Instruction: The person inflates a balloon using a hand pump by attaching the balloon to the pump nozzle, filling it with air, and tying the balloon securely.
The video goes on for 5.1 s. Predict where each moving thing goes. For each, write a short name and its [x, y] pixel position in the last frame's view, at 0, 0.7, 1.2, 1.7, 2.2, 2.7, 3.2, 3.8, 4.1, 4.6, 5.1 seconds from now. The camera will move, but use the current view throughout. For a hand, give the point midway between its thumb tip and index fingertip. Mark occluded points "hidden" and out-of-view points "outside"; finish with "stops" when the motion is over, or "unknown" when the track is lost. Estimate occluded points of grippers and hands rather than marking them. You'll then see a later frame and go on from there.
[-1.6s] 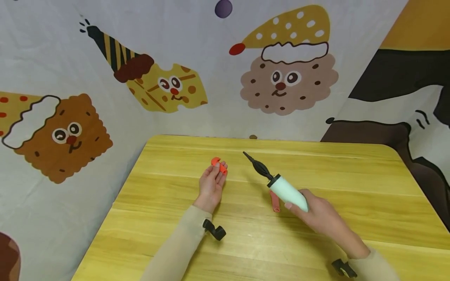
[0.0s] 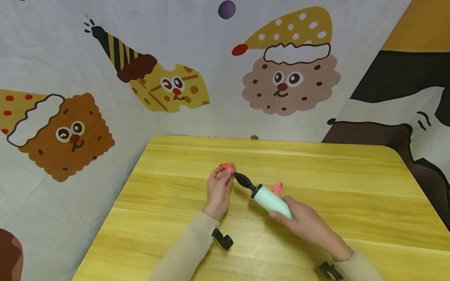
red-orange balloon: [226, 166] [221, 165] [217, 167] [217, 162] [215, 166] [197, 155] [206, 156] [193, 150] [202, 148] [204, 150] [196, 151]
mint green hand pump with black nozzle: [269, 201] [266, 198] [255, 202] [255, 198] [249, 201] [247, 206] [245, 201] [248, 207] [251, 205] [245, 201] [248, 210]
left hand: [229, 167] [231, 166] [228, 168] [225, 163] [225, 167] [211, 163] [222, 167] [208, 159] [215, 161] [219, 164] [213, 164]
right hand: [277, 209] [272, 207] [262, 211] [260, 207] [254, 210] [254, 217] [251, 215] [256, 222] [256, 220] [251, 214] [255, 222]

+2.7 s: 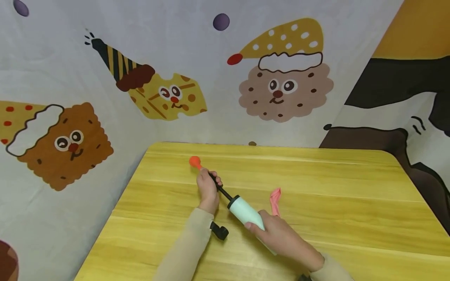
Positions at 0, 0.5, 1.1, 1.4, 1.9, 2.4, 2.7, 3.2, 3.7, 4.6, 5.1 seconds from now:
red-orange balloon: [195, 162] [203, 162] [190, 156] [199, 154] [202, 156] [194, 158] [197, 162] [189, 157] [200, 164] [198, 163] [180, 157]
left hand: [209, 169] [219, 173] [206, 165] [213, 167] [216, 170] [210, 170] [214, 174] [205, 168] [218, 176] [217, 177] [201, 168]
right hand: [252, 223] [249, 221] [253, 229] [254, 226] [249, 220] [252, 228] [245, 221] [256, 232] [249, 221] [250, 223] [256, 230]

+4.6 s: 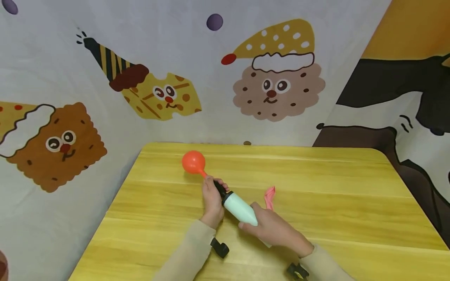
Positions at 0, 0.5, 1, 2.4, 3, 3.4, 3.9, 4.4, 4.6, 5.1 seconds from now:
red-orange balloon: [193, 162] [175, 157] [187, 165] [189, 159] [174, 160] [188, 163] [172, 162] [185, 165] [183, 164] [172, 163]
mint green hand pump with black nozzle: [239, 208] [242, 214] [239, 212] [236, 207] [240, 218] [235, 208] [243, 220] [238, 212] [235, 209] [242, 218]
left hand: [212, 177] [196, 168] [208, 178] [209, 175] [193, 174] [209, 178] [195, 174] [208, 179] [208, 179] [194, 174]
right hand: [245, 222] [251, 228] [246, 225] [243, 220] [249, 230] [240, 219] [252, 232] [243, 222] [240, 219] [250, 230]

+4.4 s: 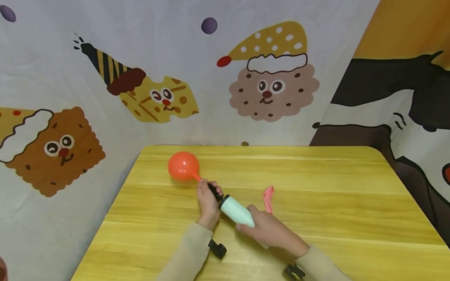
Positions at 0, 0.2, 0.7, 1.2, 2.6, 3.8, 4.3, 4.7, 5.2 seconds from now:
red-orange balloon: [184, 166] [181, 166] [170, 165] [172, 165] [183, 166] [180, 166] [182, 167] [168, 162] [186, 164]
left hand: [206, 180] [206, 180] [192, 175] [196, 176] [207, 181] [202, 181] [204, 180] [189, 173] [208, 179]
right hand: [241, 221] [238, 219] [248, 229] [248, 230] [246, 226] [239, 223] [235, 219] [245, 230] [241, 220]

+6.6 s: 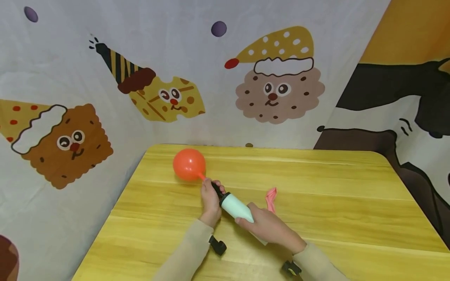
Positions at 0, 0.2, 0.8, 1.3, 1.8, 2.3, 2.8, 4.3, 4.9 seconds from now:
red-orange balloon: [189, 165] [187, 161] [175, 160] [187, 161] [172, 155] [183, 162] [190, 165] [182, 162] [168, 158]
mint green hand pump with black nozzle: [237, 208] [235, 209] [242, 215] [235, 207] [240, 213] [242, 217] [237, 213] [233, 209] [240, 218]
left hand: [212, 179] [209, 177] [199, 173] [211, 178] [199, 171] [205, 177] [212, 182] [207, 178] [193, 173]
right hand: [241, 218] [242, 219] [249, 225] [240, 217] [249, 224] [249, 227] [241, 221] [239, 217] [250, 229]

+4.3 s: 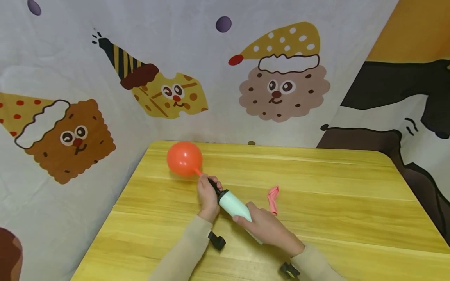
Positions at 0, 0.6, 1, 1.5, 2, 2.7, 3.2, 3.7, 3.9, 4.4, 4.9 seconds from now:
red-orange balloon: [184, 159] [170, 156] [183, 157] [185, 158] [174, 153] [189, 154] [186, 153] [180, 151] [183, 155] [187, 158] [169, 157]
mint green hand pump with black nozzle: [235, 207] [243, 216] [238, 211] [235, 205] [245, 217] [239, 208] [238, 208] [246, 219] [242, 213] [234, 207] [240, 218]
left hand: [209, 176] [195, 170] [207, 174] [210, 173] [197, 167] [215, 173] [210, 171] [202, 169] [209, 172] [210, 176] [195, 172]
right hand: [241, 215] [252, 227] [245, 221] [243, 213] [254, 227] [244, 215] [245, 217] [254, 229] [249, 222] [240, 215] [248, 228]

